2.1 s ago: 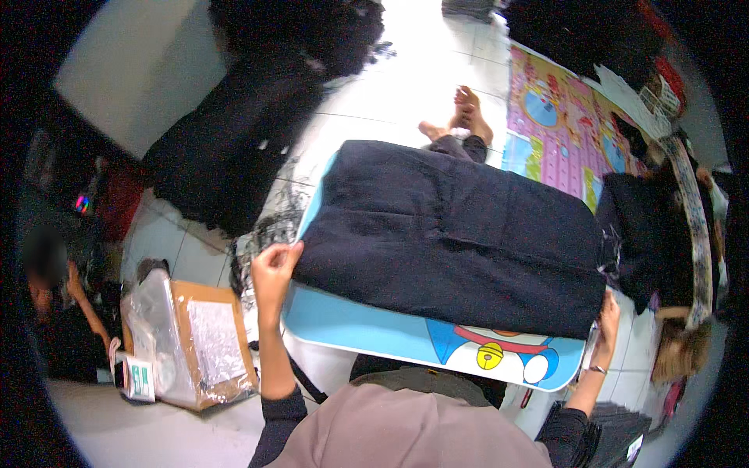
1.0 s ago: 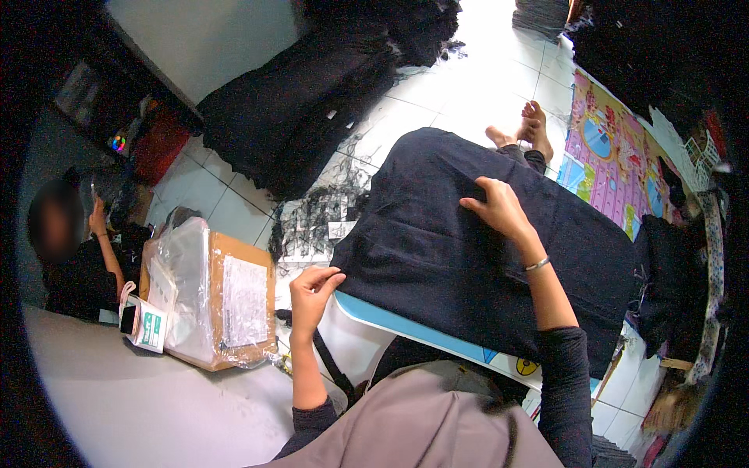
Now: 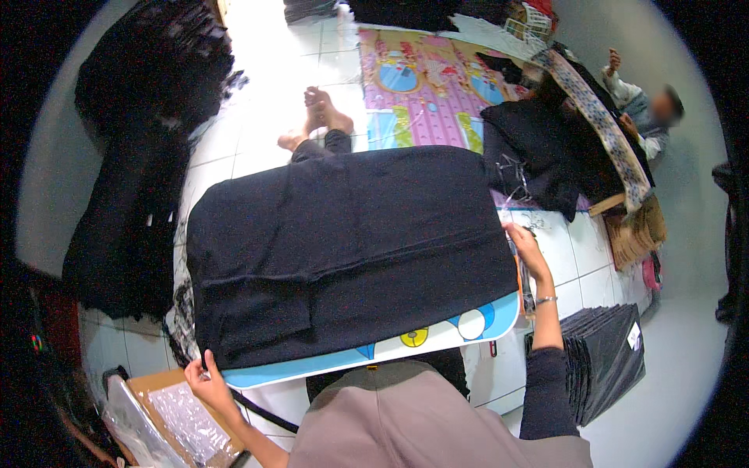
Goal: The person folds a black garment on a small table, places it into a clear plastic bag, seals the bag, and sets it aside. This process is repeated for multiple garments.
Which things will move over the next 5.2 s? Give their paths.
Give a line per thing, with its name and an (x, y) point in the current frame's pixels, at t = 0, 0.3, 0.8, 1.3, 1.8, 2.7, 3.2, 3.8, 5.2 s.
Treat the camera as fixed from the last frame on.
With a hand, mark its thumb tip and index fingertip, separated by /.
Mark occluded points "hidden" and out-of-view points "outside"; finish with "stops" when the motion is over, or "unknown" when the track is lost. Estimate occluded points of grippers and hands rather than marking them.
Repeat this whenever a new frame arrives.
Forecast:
black T-shirt: (351, 255) (363, 255) (361, 256) (346, 263) (342, 258) (343, 293) (345, 278) (342, 279) (351, 269)
left hand: (204, 351)/(204, 363) (201, 355)/(203, 370) (203, 366)/(204, 378) (182, 226)/(185, 230) (195, 224)/(197, 224) (214, 294)/(207, 296) (179, 253)/(162, 245) (264, 316)/(247, 277) (351, 251)/(358, 209)
right hand: (503, 227)/(500, 222) (509, 227)/(512, 224) (517, 242)/(516, 244) (483, 161)/(477, 173) (538, 157)/(537, 145) (322, 293)/(316, 267) (442, 259)/(435, 233) (410, 335)/(363, 263) (444, 202)/(447, 172)

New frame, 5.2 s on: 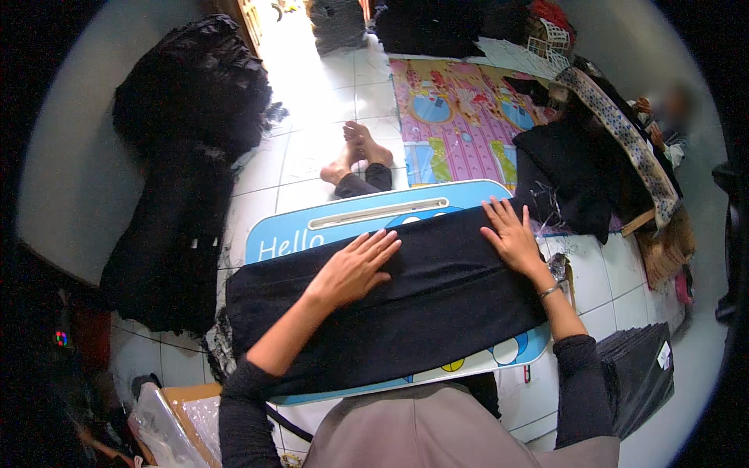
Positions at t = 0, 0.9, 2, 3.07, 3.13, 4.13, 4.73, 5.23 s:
black T-shirt: (392, 298) (387, 298) (412, 302) (391, 293) (393, 295) (382, 277) (379, 288) (393, 282)
left hand: (392, 282)/(399, 243) (261, 335)/(270, 299) (364, 322)/(358, 302) (320, 343)/(302, 344) (322, 344)/(305, 343) (329, 358)/(327, 344) (311, 274)/(306, 271) (305, 224)/(302, 227)
right hand: (480, 233)/(482, 204) (483, 249)/(484, 228) (520, 253)/(520, 233) (329, 223)/(355, 211) (330, 225)/(358, 214) (459, 327)/(455, 312) (456, 313)/(462, 280) (425, 210)/(429, 200)

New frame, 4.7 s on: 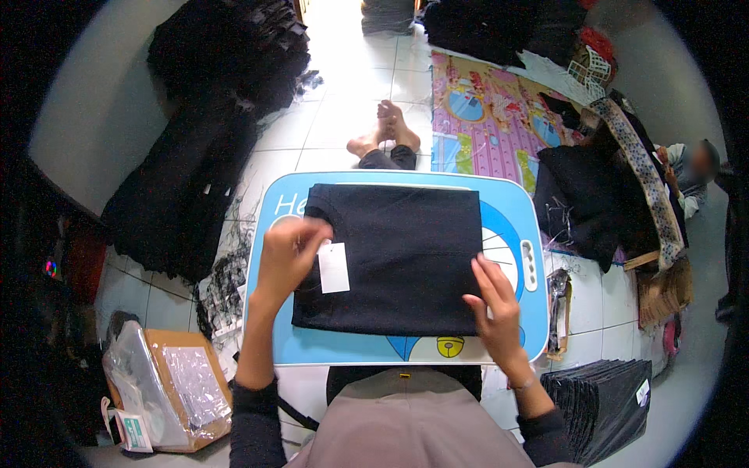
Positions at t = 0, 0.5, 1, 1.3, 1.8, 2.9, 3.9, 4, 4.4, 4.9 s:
black T-shirt: (392, 260) (402, 260) (395, 258) (384, 257) (383, 257) (375, 279) (388, 256) (389, 257) (389, 267) (452, 260)
clear plastic bag: hidden hidden hidden hidden hidden hidden (160, 373) (161, 370) (151, 376) (252, 260)
left hand: (327, 233)/(322, 231) (325, 188)/(322, 190) (334, 186)/(311, 196) (324, 202)/(308, 201) (327, 340)/(283, 277) (315, 242)/(299, 257) (144, 341)/(139, 343) (142, 344)/(142, 346) (114, 358)/(120, 360) (317, 226)/(320, 228)
right hand: (462, 300)/(474, 268) (447, 196)/(452, 188) (448, 194)/(459, 170) (381, 262)/(385, 215) (384, 248)/(406, 217) (464, 258)/(478, 253) (386, 229)/(408, 230) (388, 230)/(409, 230) (382, 237)/(408, 239) (459, 229)/(477, 238)

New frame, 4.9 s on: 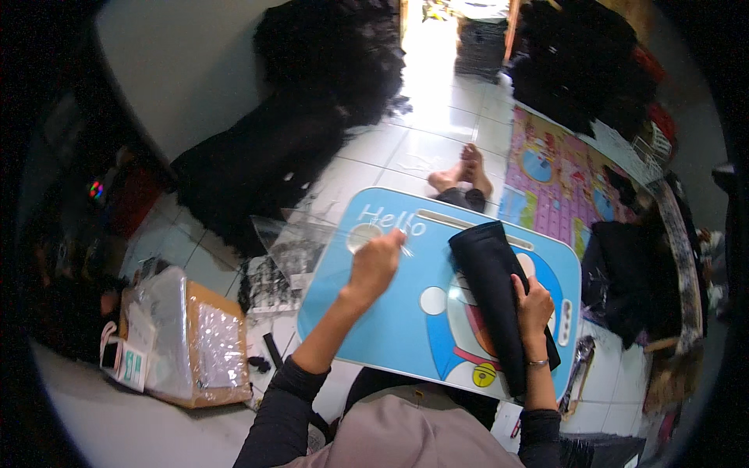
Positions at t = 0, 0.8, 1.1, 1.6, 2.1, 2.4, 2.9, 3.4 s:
black T-shirt: (501, 302) (546, 322) (530, 329) (495, 345) (479, 347) (472, 348) (463, 322) (447, 274)
clear plastic bag: (328, 252) (397, 286) (383, 288) (402, 287) (423, 256) (419, 262) (395, 245) (409, 259)
left hand: (399, 239)/(399, 242) (389, 335)/(404, 314) (432, 287)/(434, 276) (450, 284)/(453, 260) (450, 327)/(437, 276) (396, 300)/(365, 275) (399, 304)/(375, 272) (377, 315)/(354, 288)
right hand: (514, 276)/(527, 288) (554, 307)/(566, 296) (554, 331)/(561, 315) (506, 340)/(513, 324) (497, 348)/(507, 334) (529, 412)/(534, 401) (503, 390)/(504, 373) (498, 323)/(493, 318)

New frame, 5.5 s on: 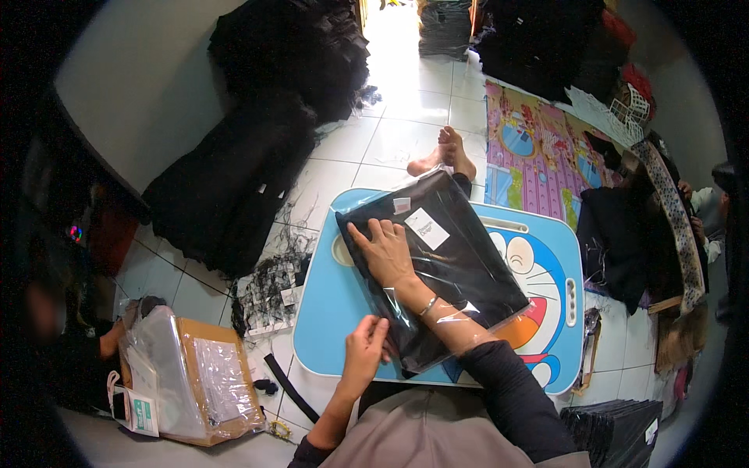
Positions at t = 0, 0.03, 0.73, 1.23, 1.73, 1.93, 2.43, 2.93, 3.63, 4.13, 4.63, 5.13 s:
black T-shirt: (431, 269) (430, 270) (440, 266) (438, 269) (428, 267) (428, 265) (507, 197) (458, 300) (443, 309) (442, 307) (584, 204) (515, 248)
clear plastic bag: (431, 269) (430, 270) (440, 266) (438, 271) (430, 270) (431, 268) (507, 197) (457, 302) (443, 311) (442, 310) (589, 184) (516, 241)
left hand: (382, 319)/(386, 329) (387, 321)/(390, 332) (357, 221)/(355, 206) (364, 224)/(355, 204) (345, 237)/(324, 213) (339, 284)/(321, 260) (338, 287)/(327, 262) (437, 393)/(455, 381) (345, 356)/(358, 343) (346, 350)/(346, 350) (117, 110)/outside (307, 220)/(320, 192)
right hand: (366, 245)/(351, 222) (366, 244)/(351, 221) (387, 241)/(389, 211) (405, 342)/(396, 310) (484, 286)/(508, 258) (497, 244)/(504, 247) (519, 245)/(528, 244) (507, 317)/(527, 287) (503, 386)/(493, 319) (504, 366)/(506, 367) (709, 233)/(710, 218) (634, 248)/(631, 240)

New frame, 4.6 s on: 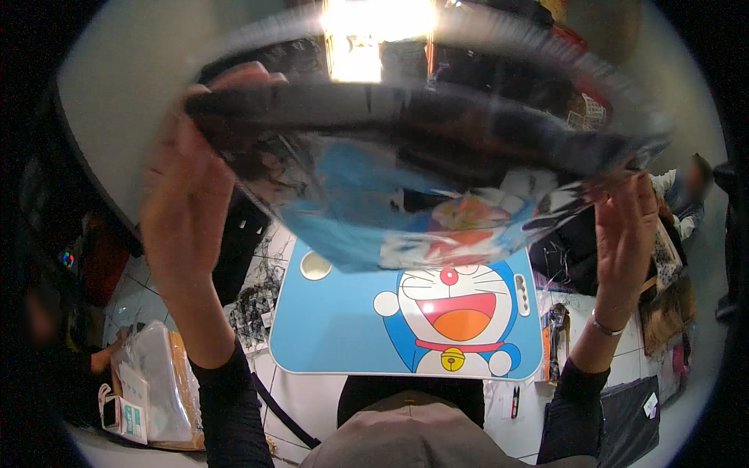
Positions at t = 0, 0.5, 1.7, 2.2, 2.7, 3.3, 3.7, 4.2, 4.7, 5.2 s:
black T-shirt: (410, 170) (417, 228) (408, 281) (403, 274) (402, 277) stops
clear plastic bag: (410, 158) (417, 223) (407, 286) (403, 281) (402, 285) stops
left hand: (189, 139)/(220, 77) (272, 217)/(280, 201) (385, 321)/(377, 293) (355, 298)/(339, 279) (350, 358)/(330, 330) (349, 368)/(349, 339) (347, 357)/(343, 351) stops
right hand: (621, 181)/(619, 169) (553, 222)/(550, 216) (391, 309)/(403, 282) (465, 304)/(478, 284) (407, 336)/(405, 325) (385, 371)/(388, 364) (628, 337)/(631, 338) (507, 342)/(505, 339) (502, 351)/(491, 329) (486, 355)/(486, 347)

